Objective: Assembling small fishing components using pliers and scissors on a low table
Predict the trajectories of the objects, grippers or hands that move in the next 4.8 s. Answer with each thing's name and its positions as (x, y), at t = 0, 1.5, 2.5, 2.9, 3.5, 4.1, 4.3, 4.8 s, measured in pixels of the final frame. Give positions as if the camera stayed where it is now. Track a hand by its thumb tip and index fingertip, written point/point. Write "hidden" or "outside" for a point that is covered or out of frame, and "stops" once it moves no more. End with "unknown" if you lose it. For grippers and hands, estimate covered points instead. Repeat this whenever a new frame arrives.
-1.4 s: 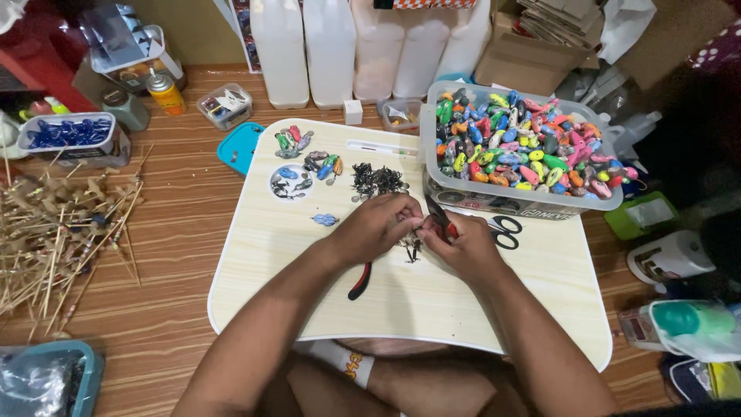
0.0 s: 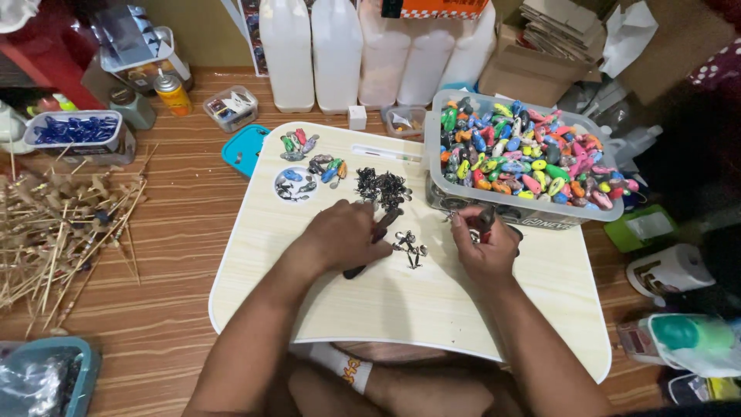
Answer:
red-handled needle-nose pliers: (484, 227) (458, 220) (422, 234) (422, 232) (424, 238) stops
pliers with curved red-and-black handles: (375, 234) (376, 193) (367, 195) (373, 195) (374, 197) (361, 186) (363, 190) (365, 194)
small fishing hook with swivel and blade: (449, 217) (412, 187) (405, 189) (409, 189) (412, 189) (398, 181) (399, 185) (403, 187)
left hand: (387, 248)/(366, 230) (388, 191)/(379, 196) (383, 194)/(372, 192) (393, 194)/(379, 194) (399, 194)/(382, 196) (384, 185)/(363, 190) (384, 188)/(365, 192) (388, 193)/(371, 194)
right hand: (457, 217)/(460, 216) (435, 225)/(439, 216) (420, 252)/(419, 197) (421, 243)/(422, 199) (427, 240)/(424, 194) (425, 247)/(423, 196) stops

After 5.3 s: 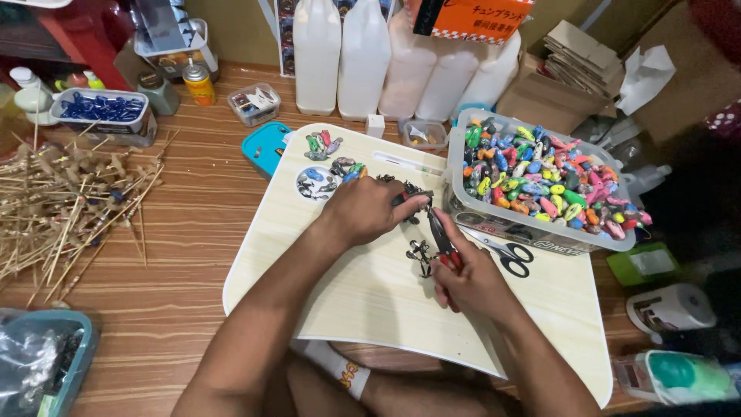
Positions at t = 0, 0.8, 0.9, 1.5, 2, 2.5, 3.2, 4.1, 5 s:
red-handled needle-nose pliers: (447, 251) (458, 243) (458, 242) (453, 247) (456, 244) (459, 238) (443, 255) (443, 256) (463, 240)
pliers with curved red-and-black handles: (398, 200) (386, 192) (387, 192) (386, 194) (384, 196) (386, 200) (387, 193) (393, 201) (396, 204)
left hand: (421, 199)/(396, 204) (407, 193)/(386, 195) (408, 192)/(387, 198) (410, 196)/(387, 199) (409, 200)/(386, 203) (409, 203)/(387, 205) (411, 196)/(386, 201) (415, 203)/(391, 205) (420, 199)/(398, 211)
right hand: (434, 268)/(436, 206) (455, 258)/(454, 210) (460, 254)/(456, 208) (457, 259)/(450, 216) (460, 255)/(453, 213) (451, 248)/(460, 202) (451, 264)/(440, 217) (434, 271)/(435, 213) (431, 242)/(440, 219)

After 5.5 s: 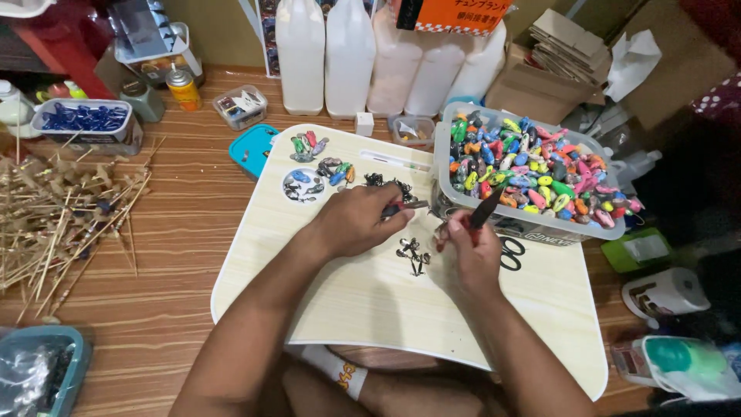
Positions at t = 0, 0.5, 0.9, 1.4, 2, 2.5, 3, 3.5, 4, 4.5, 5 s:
red-handled needle-nose pliers: (477, 221) (483, 211) (486, 219) (480, 241) (460, 240) (463, 236) (468, 241) (498, 238) (491, 235) (474, 233) (462, 241)
pliers with curved red-and-black handles: (393, 210) (388, 245) (373, 265) (372, 276) stops
small fishing hook with swivel and blade: (440, 232) (441, 231) (443, 230) (444, 229) (418, 207) (416, 208) (438, 229) hidden hidden hidden hidden
small fishing hook with swivel and blade: hidden hidden hidden hidden hidden hidden hidden hidden hidden (404, 241) (428, 236)
left hand: (409, 214)/(391, 211) (389, 252)/(377, 245) (384, 264)/(380, 241) (433, 223)/(437, 219) (411, 192)/(413, 192) (409, 192)/(409, 193) (432, 227)/(435, 223) (405, 234)/(402, 231) (406, 240)/(400, 233) (412, 245)/(405, 237) (423, 233)/(426, 234)
right hand: (452, 217)/(447, 219) (469, 214)/(464, 216) (461, 219)/(458, 223) (449, 231)/(452, 228) (434, 237)/(437, 232) (447, 235)/(440, 229) (441, 243)/(445, 237) (494, 251)/(496, 244) (484, 251)/(482, 240) (467, 240)/(457, 229) (433, 249)/(435, 228)

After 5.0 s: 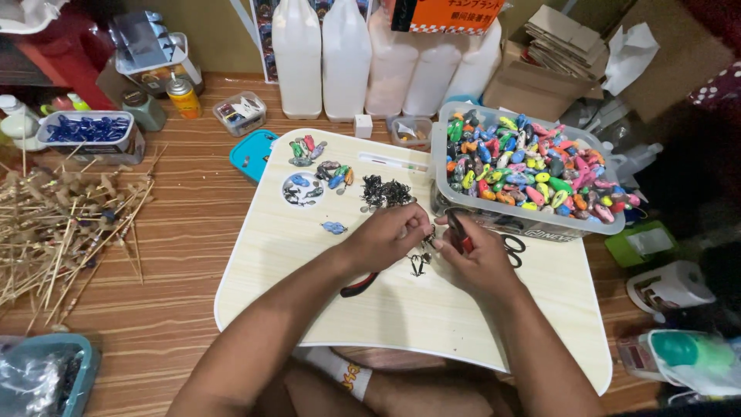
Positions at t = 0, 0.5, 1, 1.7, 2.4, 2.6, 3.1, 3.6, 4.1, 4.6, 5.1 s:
red-handled needle-nose pliers: (463, 240) (460, 244) (468, 238) (473, 238) (472, 238) (479, 242) (484, 240) (496, 236) (490, 249) (496, 250) (499, 244)
pliers with curved red-and-black handles: (366, 279) (366, 279) (366, 279) (366, 279) (366, 279) (366, 279) (366, 279) (387, 242) (409, 245) (369, 186) (360, 180)
small fishing hook with swivel and blade: (430, 235) (431, 231) (439, 238) (441, 238) (437, 230) (437, 234) (448, 225) (453, 232) (456, 236) (460, 235) (463, 237)
left hand: (425, 233)/(427, 233) (422, 226)/(426, 222) (433, 238)/(432, 232) (430, 241)/(432, 238) (425, 234)/(436, 220) (418, 240)/(427, 236) (391, 287)/(374, 240) (398, 259)/(377, 237) (419, 226)/(422, 235) (333, 145)/(368, 140) (349, 156)/(355, 159)
right hand: (435, 248)/(436, 227) (432, 260)/(435, 254) (444, 243)/(440, 246) (446, 244)/(449, 243) (438, 246)/(445, 240) (444, 237)/(449, 230) (457, 231)/(460, 235) (467, 224)/(468, 233) (465, 231)/(467, 237) (470, 229)/(472, 233) (473, 226)/(474, 233)

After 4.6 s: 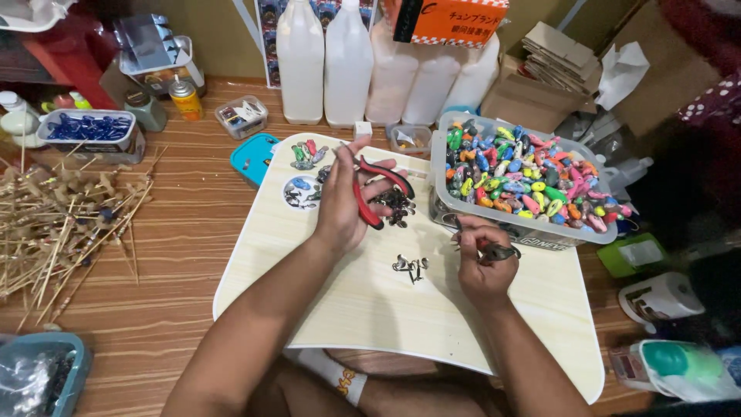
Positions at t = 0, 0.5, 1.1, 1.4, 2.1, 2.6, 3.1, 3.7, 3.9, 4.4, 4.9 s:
red-handled needle-nose pliers: (492, 253) (495, 247) (493, 255) (485, 256) (477, 254) (473, 242) (447, 233) (427, 247) (426, 246) (429, 242) (434, 247)
pliers with curved red-and-black handles: (373, 181) (364, 176) (400, 206) (406, 222) (414, 216) (421, 212) (371, 194) (367, 197) (369, 202) (382, 201) (383, 202)
small fishing hook with swivel and blade: (457, 237) (459, 239) (461, 237) (454, 235) (450, 227) (445, 224) (408, 195) (410, 198) (411, 199) (417, 200) (421, 202)
left hand: (335, 145)/(369, 142) (350, 157)/(356, 161) (417, 213)/(423, 211) (422, 234)/(428, 230) (417, 234)/(422, 226) (417, 227)/(417, 220) (393, 198)/(377, 195) (393, 200)/(379, 199) (397, 203)/(384, 203) (406, 204)/(388, 207) (408, 201)/(391, 208)
right hand: (467, 232)/(469, 235) (470, 229)/(471, 236) (474, 232)/(475, 234) (464, 233)/(467, 236) (457, 232)/(461, 238) (450, 231)/(454, 233) (441, 243)/(438, 207) (427, 261)/(425, 209) (425, 259)/(426, 207) (426, 250)/(429, 207) (435, 248)/(434, 206)

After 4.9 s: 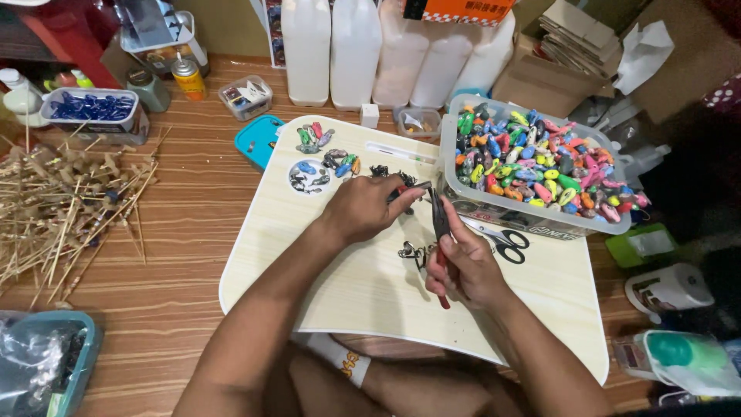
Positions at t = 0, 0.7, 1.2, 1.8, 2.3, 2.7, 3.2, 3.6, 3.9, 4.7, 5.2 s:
red-handled needle-nose pliers: (443, 237) (439, 242) (440, 244) (438, 241) (440, 250) (429, 240) (435, 236) (437, 235) (431, 244) (463, 234) (456, 235)
pliers with curved red-and-black handles: (396, 193) (379, 183) (386, 189) (388, 194) (382, 183) (387, 190) (391, 190) (390, 189) (381, 186) (384, 200) (385, 204)
small fishing hook with swivel and blade: (431, 191) (413, 183) (420, 192) (418, 198) (416, 185) (419, 189) (425, 188) (425, 186) (415, 187) (417, 210) (416, 216)
left hand: (418, 190)/(399, 197) (399, 182)/(380, 182) (408, 192)/(388, 193) (408, 196)/(385, 194) (400, 184)/(377, 185) (407, 191)/(385, 194) (413, 189)/(390, 194) (414, 188)/(395, 193) (404, 185)/(384, 190) (409, 201)/(386, 202) (408, 207)/(383, 209)
right hand: (444, 239)/(444, 195) (441, 255)/(440, 201) (444, 252)/(438, 202) (432, 260)/(425, 205) (441, 261)/(440, 208) (427, 254)/(435, 198) (434, 240)/(437, 194) (439, 236)/(438, 194) (424, 268)/(427, 205) (466, 246)/(449, 218) (458, 245)/(444, 223)

